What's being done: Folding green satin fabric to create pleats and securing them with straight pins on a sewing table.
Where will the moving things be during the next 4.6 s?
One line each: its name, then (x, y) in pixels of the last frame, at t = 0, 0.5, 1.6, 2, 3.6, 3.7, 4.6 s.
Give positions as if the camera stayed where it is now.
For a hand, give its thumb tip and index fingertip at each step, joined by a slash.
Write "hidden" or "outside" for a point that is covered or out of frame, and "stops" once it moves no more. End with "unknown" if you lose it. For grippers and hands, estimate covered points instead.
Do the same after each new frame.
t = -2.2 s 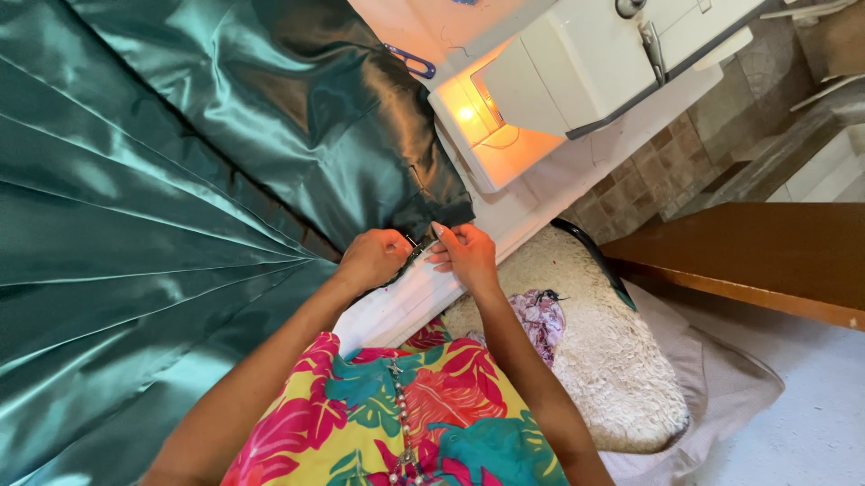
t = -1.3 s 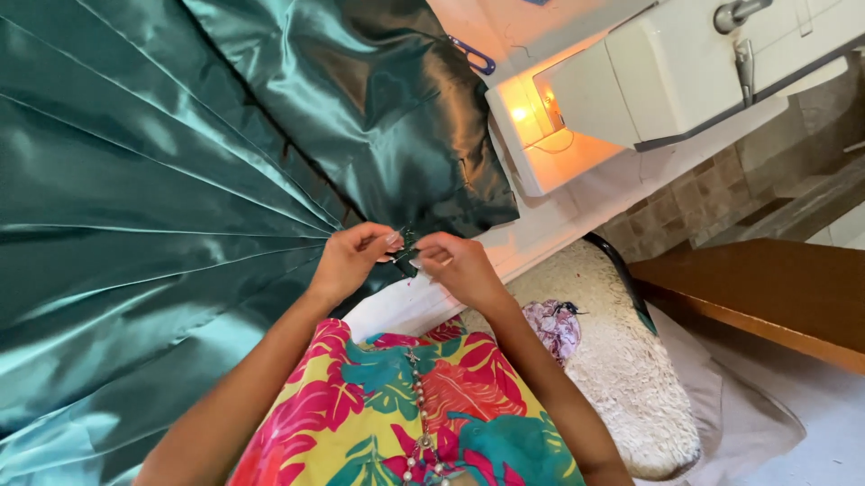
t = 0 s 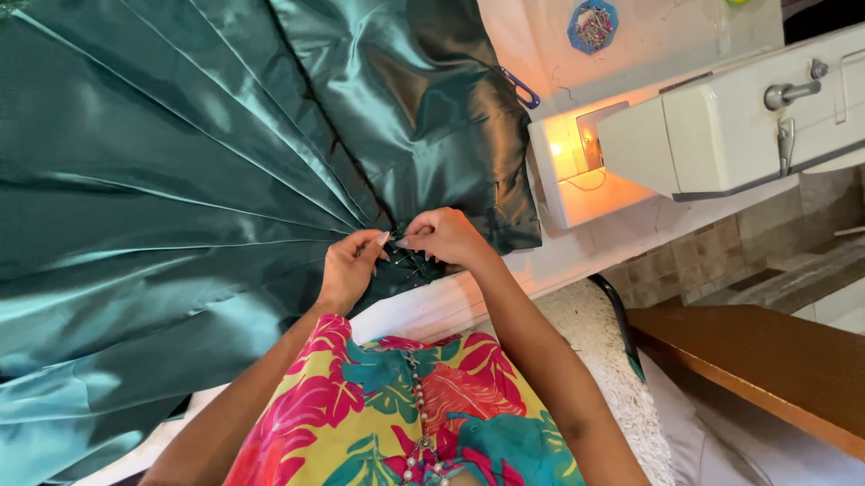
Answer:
green satin dress: (257, 169) (233, 179) (228, 181) (221, 187) (228, 204) (235, 202) (204, 162)
straight pin: (392, 240) (384, 237) (376, 176) hidden (497, 43) stops
left hand: (380, 239)/(386, 239) (367, 238)/(374, 238) (353, 190)/(359, 188) (499, 65)/(506, 70) unknown
right hand: (409, 243)/(410, 239) (402, 244)/(403, 240) (406, 243)/(406, 233) (423, 262)/(421, 254) (466, 214)/(503, 194) (471, 207)/(507, 183) (438, 78)/(469, 55)

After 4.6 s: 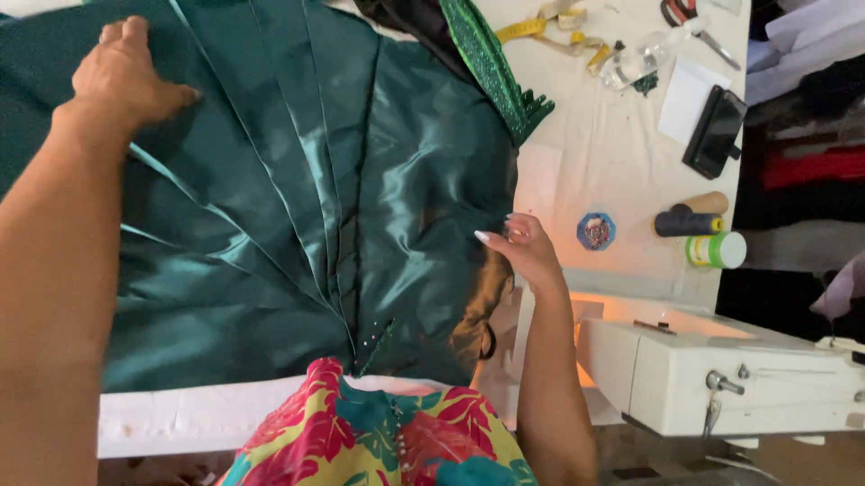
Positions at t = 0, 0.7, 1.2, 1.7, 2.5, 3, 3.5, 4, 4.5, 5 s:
green satin dress: (264, 196) (256, 182) (256, 170) (230, 99) (195, 151) (162, 208) (154, 196) (201, 175) (232, 172) (230, 171)
left hand: (198, 93)/(140, 18) (126, 32)/(120, 39) unknown
right hand: (486, 228)/(512, 217) (505, 194)/(511, 200) (591, 86)/(595, 108) (481, 161)/(502, 144) (454, 279)/(463, 291) (467, 349)/(489, 370) (286, 278)/(274, 259) (270, 317)/(265, 301) (276, 336)/(274, 283) (286, 319)/(281, 286)

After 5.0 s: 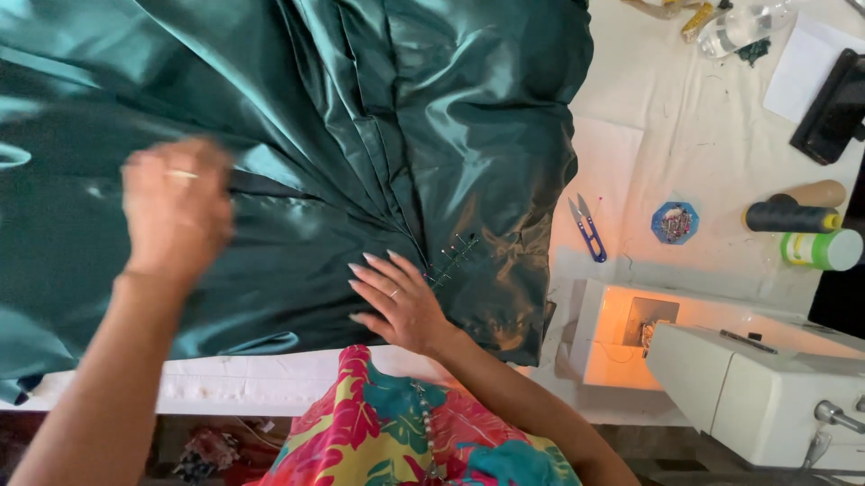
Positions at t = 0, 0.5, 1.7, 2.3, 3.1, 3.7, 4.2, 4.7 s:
green satin dress: (297, 162) (296, 175) (277, 169) (251, 175) (257, 166) (265, 167) (278, 151) (280, 156)
left hand: (207, 210)/(212, 192) (326, 225)/(319, 228) (42, 193)/(37, 196) (185, 203)/(166, 196) (158, 198)/(147, 198) (101, 162)/(94, 196) outside (8, 193)/outside
right hand: (351, 314)/(346, 281) (420, 245)/(409, 227) (419, 254)/(401, 216) (407, 238)/(396, 218) (406, 230)/(398, 214) (410, 229)/(397, 213) (412, 223)/(398, 210) (453, 214)/(441, 193)

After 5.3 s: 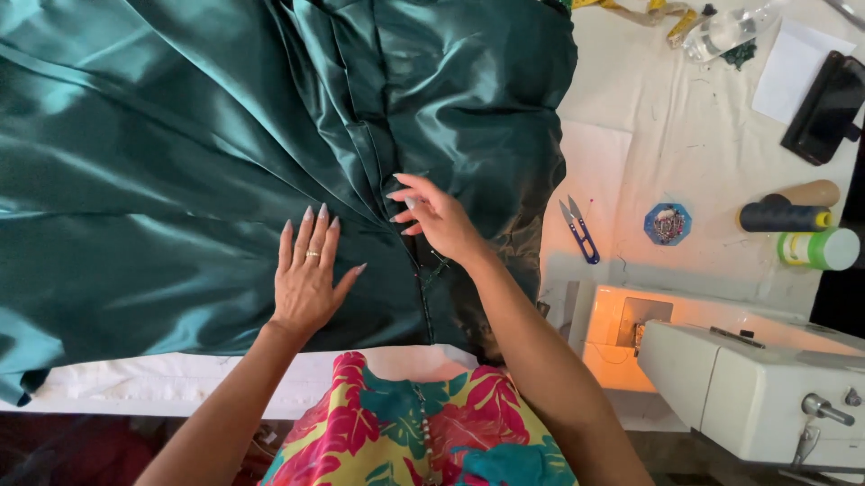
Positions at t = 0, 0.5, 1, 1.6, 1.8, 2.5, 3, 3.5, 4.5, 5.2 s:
green satin dress: (284, 162) (284, 162) (284, 162) (284, 162) (284, 162) (291, 193) (287, 191) (286, 192) (283, 189) (290, 186)
left hand: (370, 265)/(344, 218) (394, 238)/(395, 195) (414, 307)/(416, 257) (431, 313)/(416, 257) (428, 314)/(414, 258) (426, 316)/(412, 256) (427, 316)/(424, 266) (428, 316)/(421, 262) stops
right hand: (410, 203)/(399, 177) (428, 310)/(418, 304) (456, 295)/(449, 282) (445, 244)/(445, 237) (429, 241)/(426, 234) (417, 229)/(410, 224) (413, 227)/(402, 223) (427, 235)/(416, 230) (425, 239)/(423, 239) (417, 232)/(419, 234)

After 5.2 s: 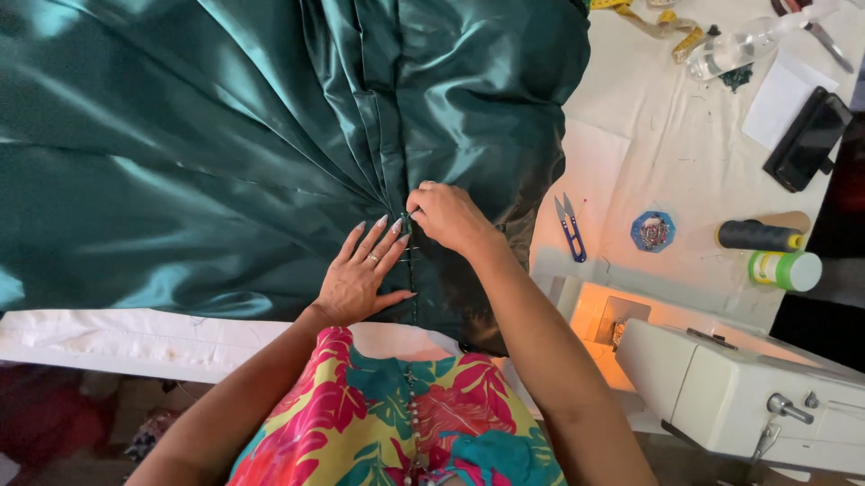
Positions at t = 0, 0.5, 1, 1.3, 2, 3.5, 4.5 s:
left hand: (416, 295)/(410, 237) (415, 295)/(407, 235) (415, 296)/(406, 235) (415, 298)/(406, 238) (407, 332)/(417, 292) (410, 333)/(411, 283) (409, 333)/(411, 282)
right hand: (413, 212)/(415, 214) (437, 215)/(436, 220) (416, 211)/(417, 213) (414, 209)/(419, 213) (417, 213)/(412, 208) stops

